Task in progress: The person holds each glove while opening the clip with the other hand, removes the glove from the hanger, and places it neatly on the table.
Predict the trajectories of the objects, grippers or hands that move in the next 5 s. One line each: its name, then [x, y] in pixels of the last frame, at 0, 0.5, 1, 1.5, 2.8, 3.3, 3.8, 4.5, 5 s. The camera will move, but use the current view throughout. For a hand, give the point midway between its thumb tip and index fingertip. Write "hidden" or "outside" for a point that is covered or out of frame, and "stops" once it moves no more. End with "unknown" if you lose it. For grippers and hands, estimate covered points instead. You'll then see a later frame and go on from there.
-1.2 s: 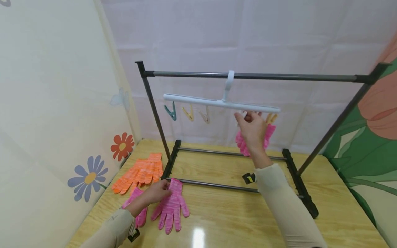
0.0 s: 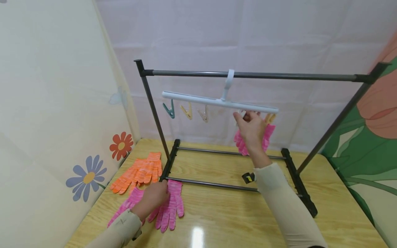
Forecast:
pink knit glove: [242, 143] [242, 143] [242, 143] [242, 143] [250, 137] [246, 139] [248, 143] [249, 149] [246, 149]
left hand: [168, 193] [169, 192] [174, 189] [180, 187] [191, 179] [197, 174] [205, 170] [215, 165] [222, 159]
right hand: [241, 112] [241, 113] [243, 113] [247, 113] [258, 114] [258, 115] [259, 117] [258, 121] [258, 122]

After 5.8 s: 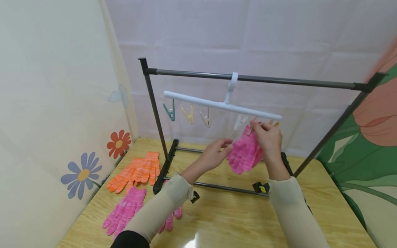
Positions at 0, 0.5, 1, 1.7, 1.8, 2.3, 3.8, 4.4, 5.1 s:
pink knit glove: [243, 154] [241, 154] [240, 154] [241, 155] [242, 155] [240, 155] [233, 158] [229, 159] [223, 162]
left hand: [237, 144] [240, 141] [241, 142] [242, 145] [241, 145] [240, 146] [232, 153] [229, 153] [223, 155]

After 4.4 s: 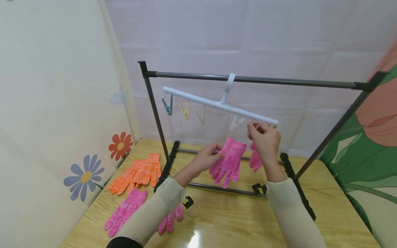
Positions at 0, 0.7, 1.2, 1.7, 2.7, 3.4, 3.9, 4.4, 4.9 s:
pink knit glove: [229, 161] [223, 164] [219, 166] [214, 168] [205, 178] [200, 185] [198, 190] [199, 197] [199, 202]
left hand: [228, 155] [223, 156] [218, 160] [213, 162] [204, 173] [198, 179] [196, 185] [198, 191] [199, 195]

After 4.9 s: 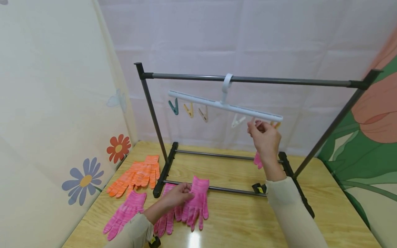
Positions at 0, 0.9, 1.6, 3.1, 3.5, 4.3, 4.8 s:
pink knit glove: [197, 202] [198, 211] [200, 212] stops
left hand: [197, 196] [195, 204] [196, 206] [193, 200] [195, 197] [204, 193] [209, 184]
right hand: [256, 126] [255, 127] [256, 127] [256, 127] [256, 127] [258, 124] [284, 119]

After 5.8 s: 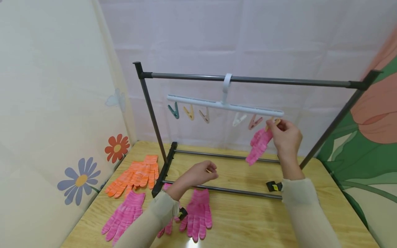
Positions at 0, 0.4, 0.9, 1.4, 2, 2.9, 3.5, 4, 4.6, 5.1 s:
pink knit glove: [259, 145] [260, 150] [260, 154] [261, 156] [258, 158] [253, 158] [254, 160] [250, 162] [248, 164] [248, 167]
left hand: [221, 174] [224, 172] [231, 170] [246, 159] [251, 147] [257, 143] [255, 145] [252, 147] [250, 150] [248, 153]
right hand: [277, 120] [277, 121] [277, 123] [277, 124] [274, 126] [270, 128] [269, 128] [269, 126] stops

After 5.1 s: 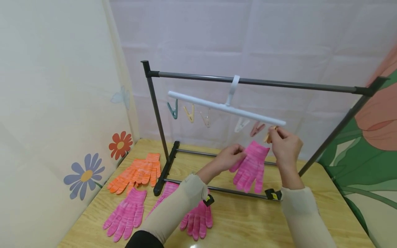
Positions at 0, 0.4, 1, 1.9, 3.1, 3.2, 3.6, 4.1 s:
pink knit glove: [251, 167] [250, 170] [242, 178] [238, 189] [234, 209] [233, 209] [230, 213] [232, 217]
light blue clip hanger: [227, 108] [232, 109] [232, 108] [235, 107] stops
left hand: [250, 155] [250, 159] [241, 167] [237, 182] [232, 200] [231, 201] [227, 205] [226, 209]
right hand: [275, 128] [279, 127] [281, 130] [292, 125] [294, 121] stops

